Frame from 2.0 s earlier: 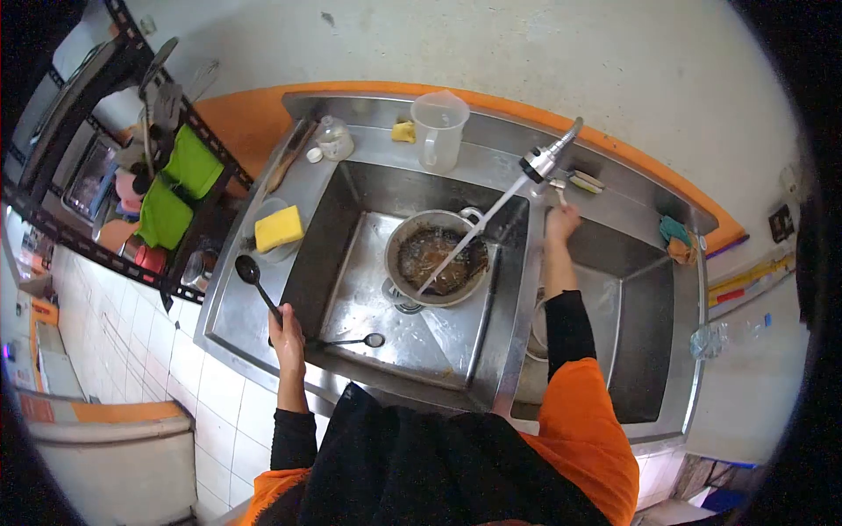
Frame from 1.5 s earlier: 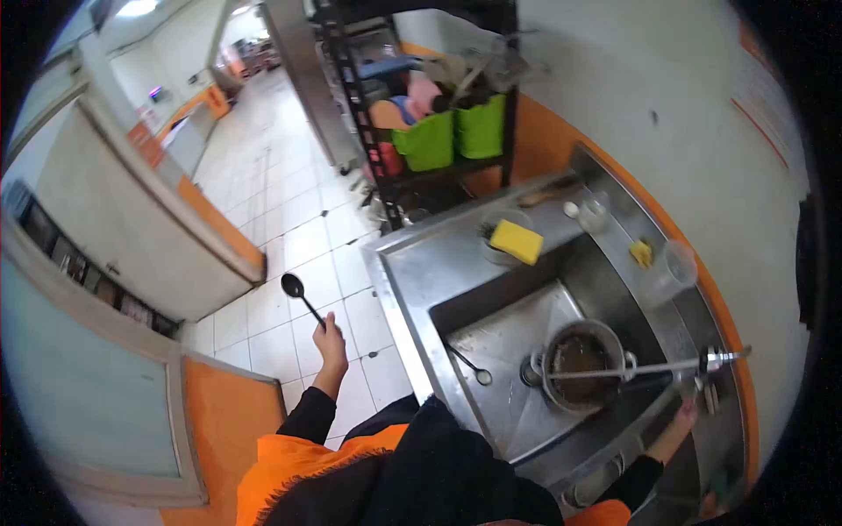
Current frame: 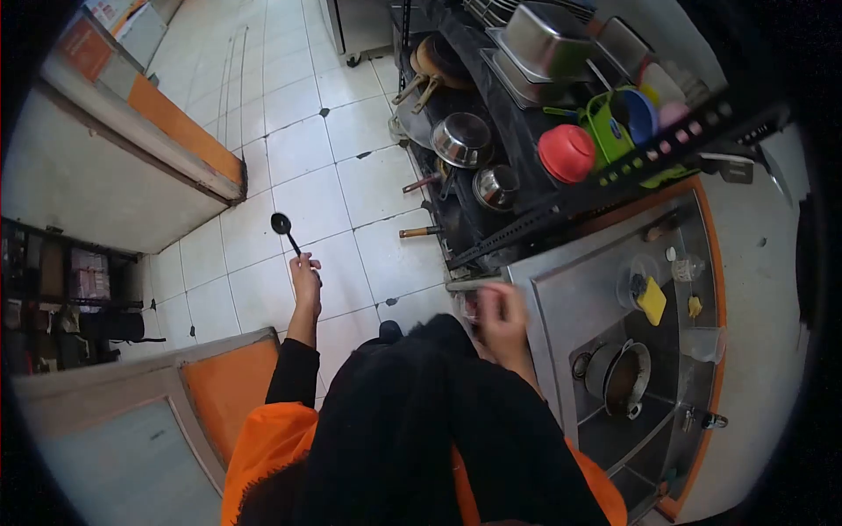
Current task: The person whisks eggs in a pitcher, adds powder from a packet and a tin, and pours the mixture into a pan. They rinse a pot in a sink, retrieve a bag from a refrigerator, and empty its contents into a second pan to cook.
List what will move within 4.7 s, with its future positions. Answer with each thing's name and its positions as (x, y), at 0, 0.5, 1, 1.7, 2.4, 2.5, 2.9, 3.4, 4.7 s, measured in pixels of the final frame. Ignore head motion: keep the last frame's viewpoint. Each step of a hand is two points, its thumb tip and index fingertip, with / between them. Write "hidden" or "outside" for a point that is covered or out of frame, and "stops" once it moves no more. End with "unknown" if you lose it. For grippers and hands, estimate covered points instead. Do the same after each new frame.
black long-handled spoon: (293, 245) (351, 151) (351, 197) (343, 195) (343, 183) (337, 172) (276, 87) (209, 44) (104, 102)
small two-handled metal wok: hidden hidden (467, 197) (466, 192) (464, 186) (460, 188) (380, 165) (263, 36) (107, 93)
left hand: (304, 253)/(310, 256) (367, 161)/(367, 166) (372, 197)/(359, 199) (357, 198)/(348, 198) (354, 184)/(347, 187) (347, 174)/(340, 177) (283, 91)/(278, 97) (219, 37)/(224, 45) (110, 93)/(109, 96)
right hand: (488, 295)/(489, 289) (388, 215)/(391, 217) (443, 205)/(446, 210) (468, 208)/(474, 208) (450, 193)/(454, 197) (448, 193)/(452, 196) (394, 164)/(394, 165) (270, 29)/(272, 31) (132, 67)/(133, 68)

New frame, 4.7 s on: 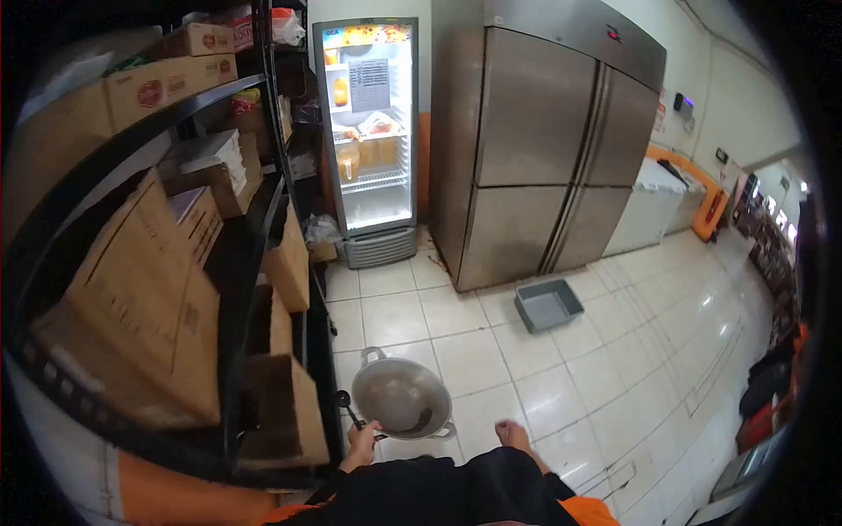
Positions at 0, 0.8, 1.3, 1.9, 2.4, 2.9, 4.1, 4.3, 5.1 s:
black long-handled spoon: (353, 417) (330, 224) (315, 205) hidden hidden hidden hidden hidden hidden
small two-handled metal wok: (401, 397) (357, 210) (335, 194) (331, 204) (334, 192) (335, 192) (350, 225) (355, 233) (378, 254)
glass refrigerator door: (370, 128) (370, 128) (373, 111) (404, 101) (443, 118) (456, 120) stops
full plastic bag of brown shredded food: hidden hidden hidden (343, 79) (343, 79) (372, 95) (399, 197) (412, 197) (424, 195)
left hand: (381, 425)/(376, 423) (346, 226)/(344, 227) (328, 203)/(324, 205) (321, 213)/(318, 215) (323, 200)/(320, 204) (324, 202)/(321, 204) (335, 232)/(332, 236) (338, 236)/(332, 243) (387, 252)/(383, 258)
right hand: (498, 426)/(499, 426) (355, 157)/(355, 153) (325, 146)/(324, 143) (346, 107)/(343, 94) (386, 86)/(401, 79) (378, 96)/(389, 91) (410, 208)/(415, 201) (425, 208)/(439, 196) (431, 208)/(436, 188)

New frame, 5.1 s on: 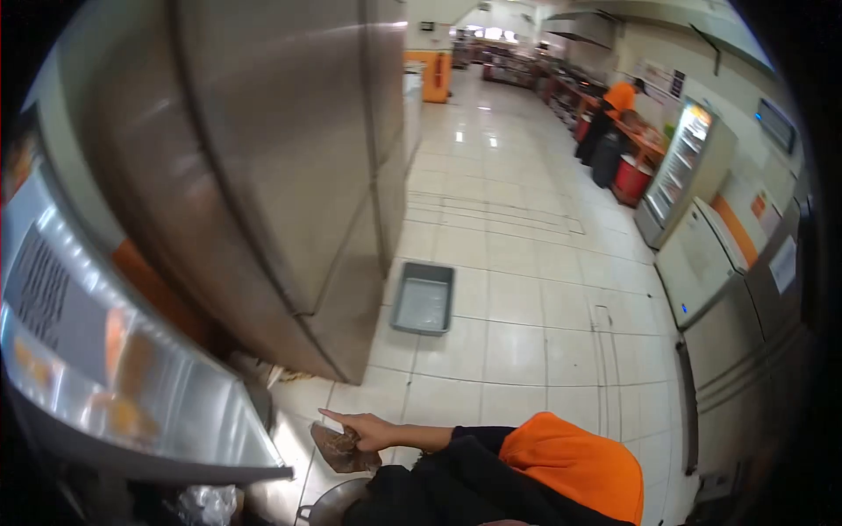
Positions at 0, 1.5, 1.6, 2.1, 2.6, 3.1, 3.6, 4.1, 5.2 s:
black long-handled spoon: hidden (515, 181) (513, 175) (532, 125) (531, 115) (533, 95) (532, 89) hidden hidden
small two-handled metal wok: (339, 504) (529, 168) (528, 165) (545, 119) (539, 110) (540, 91) (538, 86) (539, 78) (529, 67)
full plastic bag of brown shredded food: (342, 448) (591, 224) (589, 204) (582, 166) (577, 142) (570, 125) (564, 113) hidden (545, 80)
left hand: (343, 494)/(341, 496) (521, 181)/(519, 182) (520, 176)/(517, 178) (538, 128)/(536, 128) (536, 117)/(534, 118) (536, 96)/(535, 97) (536, 91)/(535, 92) (535, 81)/(535, 82) (526, 70)/(526, 70)
right hand: (362, 443)/(323, 409) (599, 222)/(602, 226) (598, 206)/(599, 209) (594, 183)/(596, 186) (580, 140)/(581, 141) (575, 133)/(577, 135) (564, 110)/(565, 111) (563, 108)/(565, 110) (546, 77)/(545, 77)

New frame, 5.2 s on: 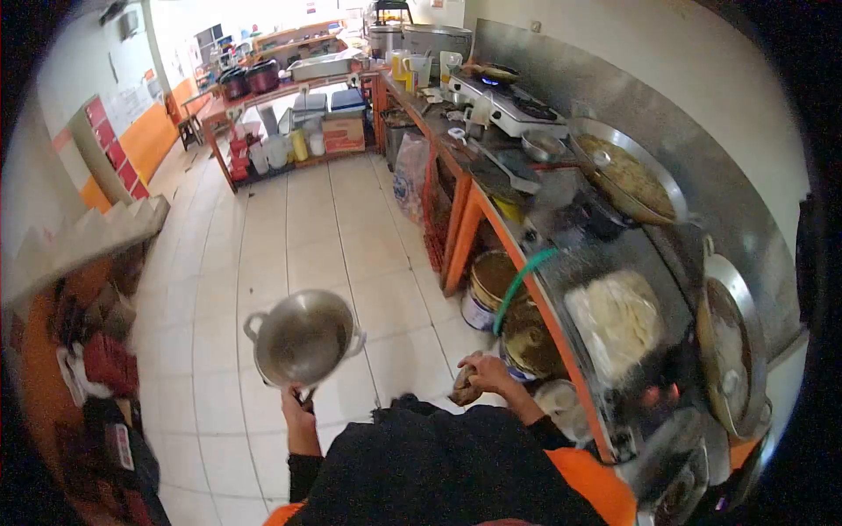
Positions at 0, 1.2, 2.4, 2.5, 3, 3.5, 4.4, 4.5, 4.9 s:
black long-handled spoon: hidden hidden hidden (483, 89) (419, 103) stops
small two-handled metal wok: (305, 338) (430, 56) (509, 65) (509, 65) (531, 91) (538, 101) stops
full plastic bag of brown shredded food: (464, 385) (432, 133) (444, 129) stops
nearly empty clear plastic food bag: hidden (483, 114) (483, 114) (483, 114) (483, 114) (483, 114) (520, 78) (525, 70) (543, 70)
left hand: (293, 381)/(293, 384) (404, 72)/(404, 72) (493, 82)/(495, 88) (469, 76)/(471, 81) (413, 93)/(415, 92) (419, 95)/(422, 90) (492, 67)/(500, 72) (498, 57)/(505, 63) (532, 52)/(535, 53)
right hand: (474, 377)/(463, 365) (453, 116)/(455, 112) (469, 82)/(471, 78) (478, 73)/(481, 72) (519, 94)/(522, 95) (479, 74)/(487, 72) (514, 40)/(518, 43) (524, 40)/(529, 44) (553, 83)/(557, 89)

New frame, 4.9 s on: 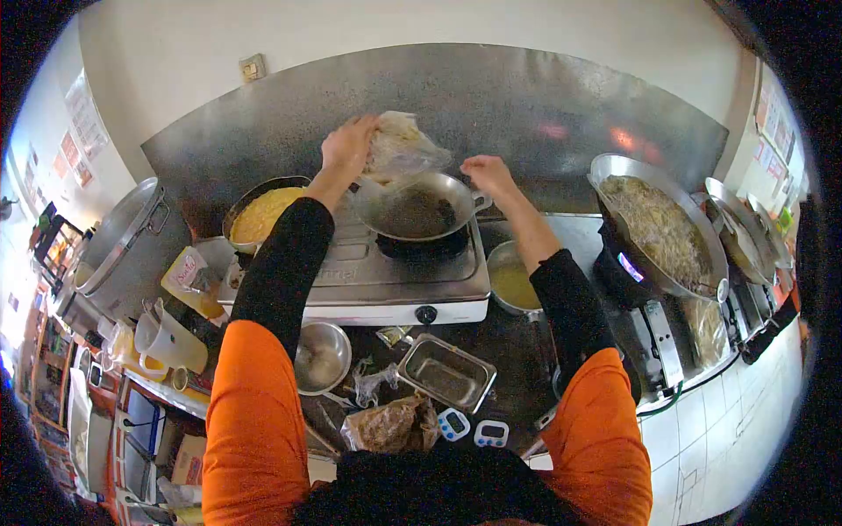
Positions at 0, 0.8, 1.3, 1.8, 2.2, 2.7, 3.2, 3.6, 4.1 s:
nearly empty clear plastic food bag: (399, 147) (408, 158) (397, 167) (192, 375) (214, 460) hidden hidden hidden hidden
left hand: (373, 127)/(374, 123) (396, 125)/(400, 117) (359, 201)/(352, 177) (190, 451)/(176, 406) (198, 468)/(197, 468) (214, 405)/(214, 403) (207, 435)/(208, 433) (187, 429)/(185, 422) (358, 467)/(352, 465)
right hand: (460, 166)/(465, 167) (439, 167)/(451, 156) (389, 154)/(419, 128) (173, 435)/(142, 407) (215, 498)/(202, 483) (299, 511)/(297, 503) (287, 443)/(285, 438) (346, 410)/(352, 399) (358, 402)/(360, 397)

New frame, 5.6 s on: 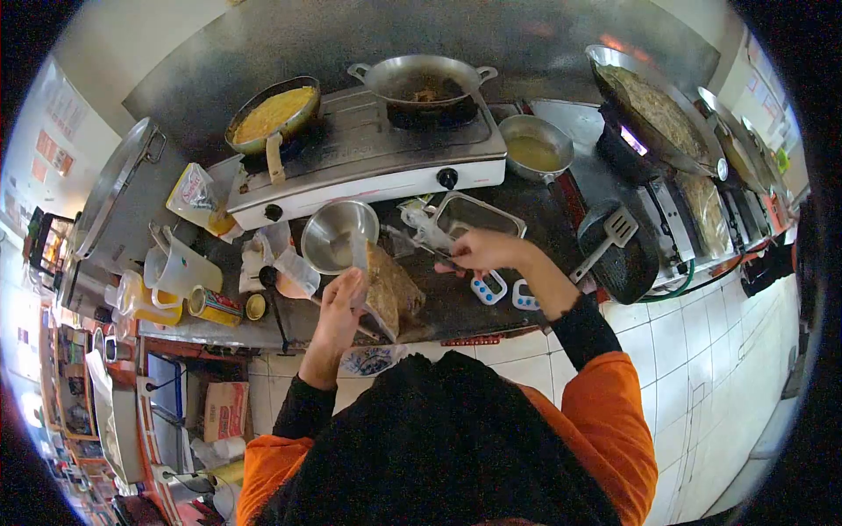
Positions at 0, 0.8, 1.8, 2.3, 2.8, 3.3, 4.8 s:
full plastic bag of brown shredded food: (387, 292) (427, 290) (481, 221) (486, 222) (479, 219) (474, 213) (455, 213)
black-handled scissors: (429, 250) (466, 256) (549, 202) (555, 242) (548, 217) (522, 192) (434, 183)
left hand: (352, 269)/(358, 275) (399, 264)/(386, 243) (465, 185)/(463, 184) (533, 208)/(533, 202) (524, 197)/(524, 192) (506, 179)/(511, 177) (444, 99)/(449, 96)
right hand: (448, 266)/(456, 268) (444, 267)/(457, 262) (546, 227)/(566, 225) (560, 266)/(580, 259) (558, 239)/(576, 232) (535, 212)/(552, 196) (450, 195)/(465, 181)

